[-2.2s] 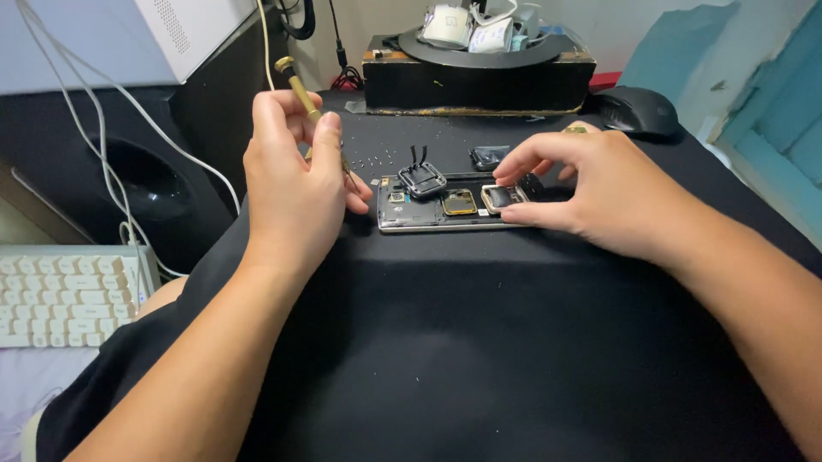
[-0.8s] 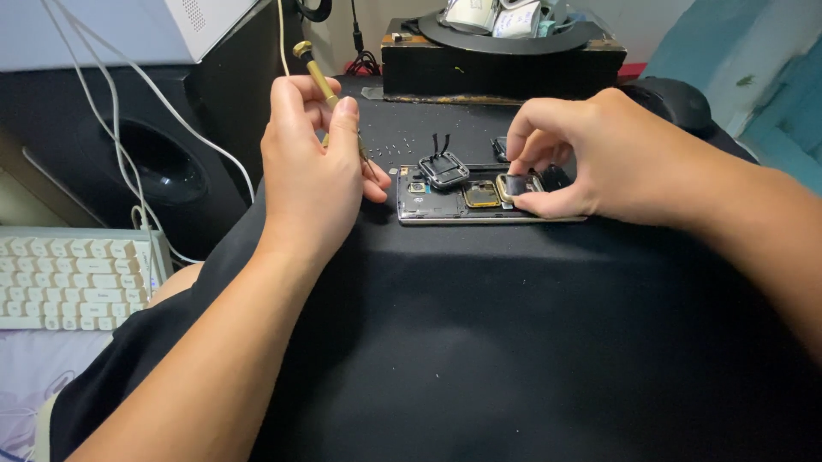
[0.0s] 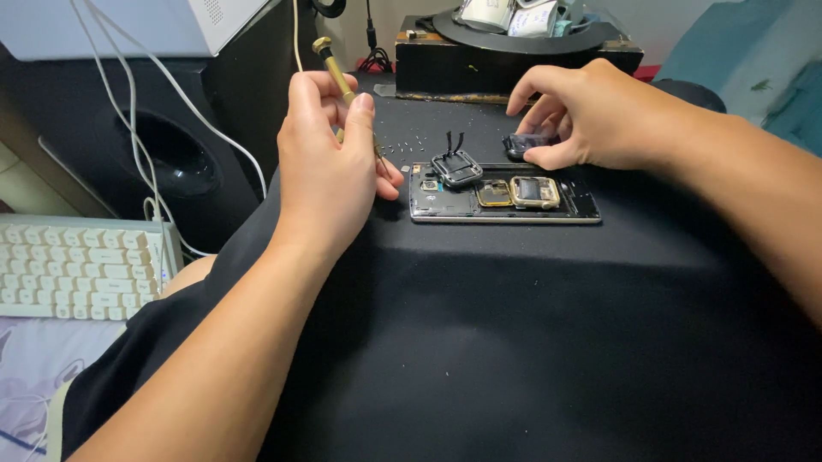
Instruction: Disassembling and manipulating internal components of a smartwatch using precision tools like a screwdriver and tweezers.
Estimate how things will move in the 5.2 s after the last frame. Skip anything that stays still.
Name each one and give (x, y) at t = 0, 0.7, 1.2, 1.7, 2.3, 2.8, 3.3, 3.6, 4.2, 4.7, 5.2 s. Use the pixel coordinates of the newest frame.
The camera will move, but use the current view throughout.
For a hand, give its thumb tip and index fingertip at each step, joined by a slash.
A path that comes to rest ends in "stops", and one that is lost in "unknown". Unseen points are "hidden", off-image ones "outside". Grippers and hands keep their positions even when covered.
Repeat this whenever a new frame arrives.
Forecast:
brass precision screwdriver: (349, 98) (350, 97) (356, 100) (355, 80) (378, 82) (443, 78) (497, 90) (519, 66) (525, 79) stops
black smartwatch screen: (529, 146) (506, 165) stops
left hand: (365, 97)/(355, 94) (366, 98)/(357, 94) (367, 100)/(363, 97) (365, 82)/(354, 73) (389, 83)/(380, 67) (451, 79)/(429, 48) (507, 94)/(476, 26) (525, 70)/outside (527, 83)/(503, 9) (530, 88)/(511, 14) (530, 86)/(510, 14)
right hand: (529, 162)/(517, 125) (512, 178)/(486, 149) (535, 228)/(518, 134) (535, 226)/(529, 140) (534, 224)/(527, 140) (539, 167)/(539, 133) (540, 169)/(538, 150) (552, 161)/(552, 140) (562, 149)/(565, 149) stops

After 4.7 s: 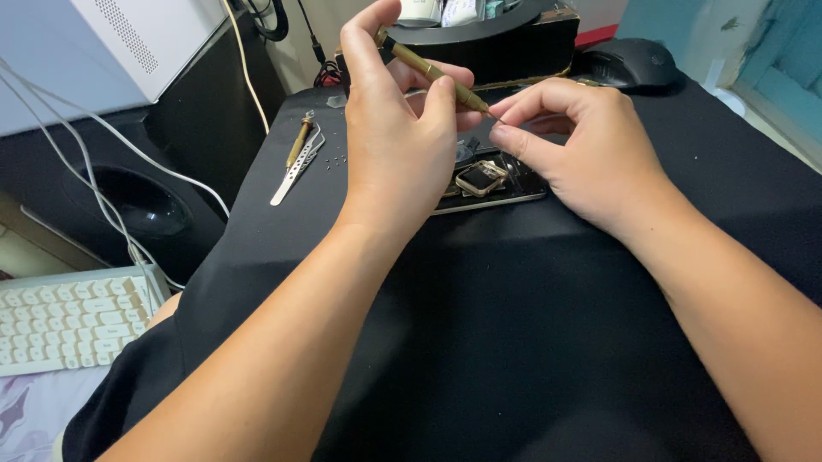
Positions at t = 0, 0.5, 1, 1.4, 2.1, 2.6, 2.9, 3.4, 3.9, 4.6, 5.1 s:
brass precision screwdriver: (438, 77) (438, 77) (384, 62) (315, 101) (327, 111) (336, 110) (338, 106) (317, 95) (312, 120) (285, 152) (288, 185)
left hand: (440, 83)/(405, 16) (440, 82)/(403, 16) (398, 70)/(354, 12) (329, 100)/(277, 38) (334, 117)/(299, 42) (352, 110)/(319, 42) (349, 115)/(323, 41) (331, 106)/(281, 27) (314, 120)/(291, 102) (281, 152)/(244, 110) (280, 185)/(246, 137)
right hand: (493, 137)/(496, 132) (494, 138)/(497, 134) (477, 163)/(480, 116) (464, 216)/(459, 132) (467, 216)/(460, 132) (466, 215)/(459, 134) stops

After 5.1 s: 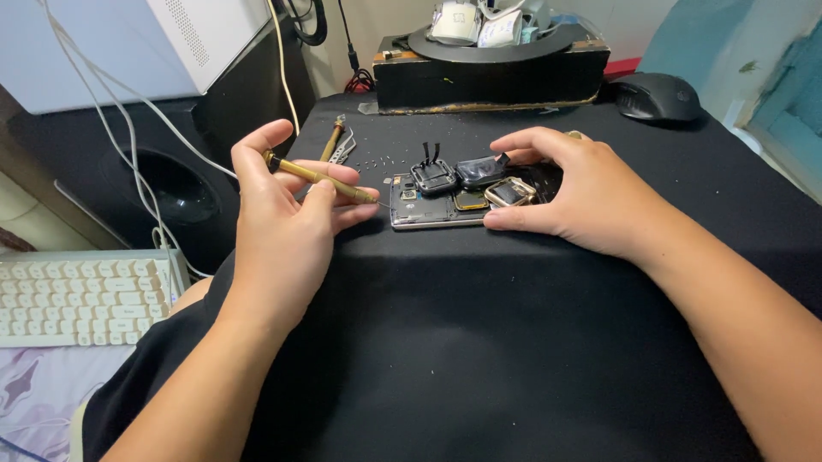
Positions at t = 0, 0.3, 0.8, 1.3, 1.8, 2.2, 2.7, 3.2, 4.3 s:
brass precision screwdriver: (330, 185) (335, 186) (335, 187) (343, 172) (387, 159) (402, 156) (401, 173) (397, 182) (364, 236)
black smartwatch screen: (482, 171) (482, 171) (482, 171) (482, 171) (482, 171) (482, 171) (482, 171) (482, 171) (489, 147)
left hand: (324, 184)/(296, 135) (326, 183)/(303, 137) (326, 186)/(303, 137) (339, 175)/(323, 113) (386, 161)/(413, 108) (433, 125)/(431, 139) (428, 143)/(433, 138) (402, 141)/(433, 123) (453, 194)/(420, 165)
right hand: (493, 224)/(490, 154) (491, 224)/(490, 155) (491, 225)/(490, 155) (492, 226)/(489, 155) (491, 228)/(490, 157) (497, 227)/(495, 156) (498, 228)/(495, 157) (495, 227)/(495, 155) (480, 166)/(485, 119)

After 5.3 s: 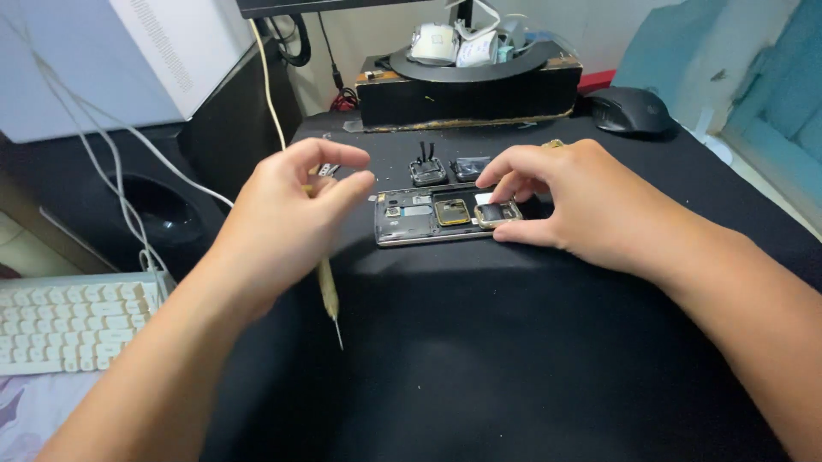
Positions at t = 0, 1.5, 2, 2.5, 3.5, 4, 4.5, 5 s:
brass precision screwdriver: (325, 269) (369, 333) (402, 325) (424, 244) (288, 114) (345, 132) (380, 148) (385, 150)
gold smartwatch case: (497, 214) (530, 152) stops
left hand: (366, 179)/(374, 169) (447, 198)/(458, 203) (469, 192)/(477, 194) (461, 93)/(474, 96) (318, 116)/(311, 107) (363, 141)/(353, 128) (394, 149)/(379, 130) (401, 151)/(386, 134)
right hand: (496, 239)/(482, 194) outside/(819, 130) unknown

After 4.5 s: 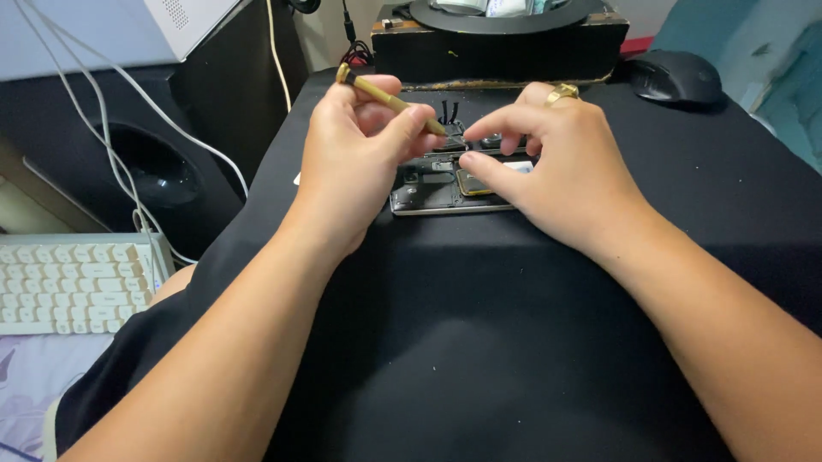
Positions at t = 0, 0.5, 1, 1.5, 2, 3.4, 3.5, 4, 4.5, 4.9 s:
brass precision screwdriver: (401, 107) (407, 110) (410, 111) (368, 85) (367, 90) (408, 80) (412, 82) (403, 81) (360, 84) (406, 94)
left hand: (418, 108)/(400, 85) (427, 111)/(409, 91) (427, 116)/(412, 94) (396, 96)/(343, 27) (384, 98)/(343, 8) (406, 87)/(425, 7) (412, 92)/(426, 8) (401, 99)/(407, 6) (364, 89)/(337, 17) (407, 95)/(369, 38)
right hand: (465, 160)/(464, 142) (472, 158)/(473, 162) (472, 162)/(474, 166) (452, 180)/(462, 150) (444, 206)/(451, 171) (449, 206)/(455, 175) (450, 206)/(455, 174) (450, 205)/(455, 174) (480, 155)/(471, 155) (472, 157)/(473, 141)

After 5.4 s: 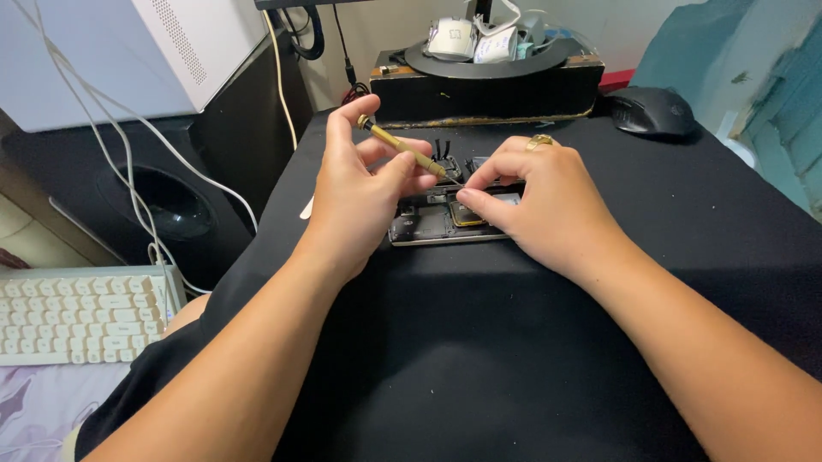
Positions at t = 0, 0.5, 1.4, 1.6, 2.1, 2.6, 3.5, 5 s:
brass precision screwdriver: (410, 151) (413, 153) (414, 155) (415, 151) (410, 127) (420, 130) (445, 128) (339, 131)
left hand: (408, 154)/(381, 107) (410, 156)/(384, 107) (412, 156)/(389, 104) (415, 157)/(393, 102) (417, 132)/(385, 67) (422, 140)/(412, 63) (438, 126)/(463, 68) (345, 132)/(312, 82)
right hand: (461, 198)/(468, 199) (463, 197)/(468, 198) (462, 201)/(473, 204) (463, 199)/(473, 205) (451, 208)/(464, 196) (440, 232)/(455, 200) (440, 230)/(450, 200) (440, 224)/(448, 200)

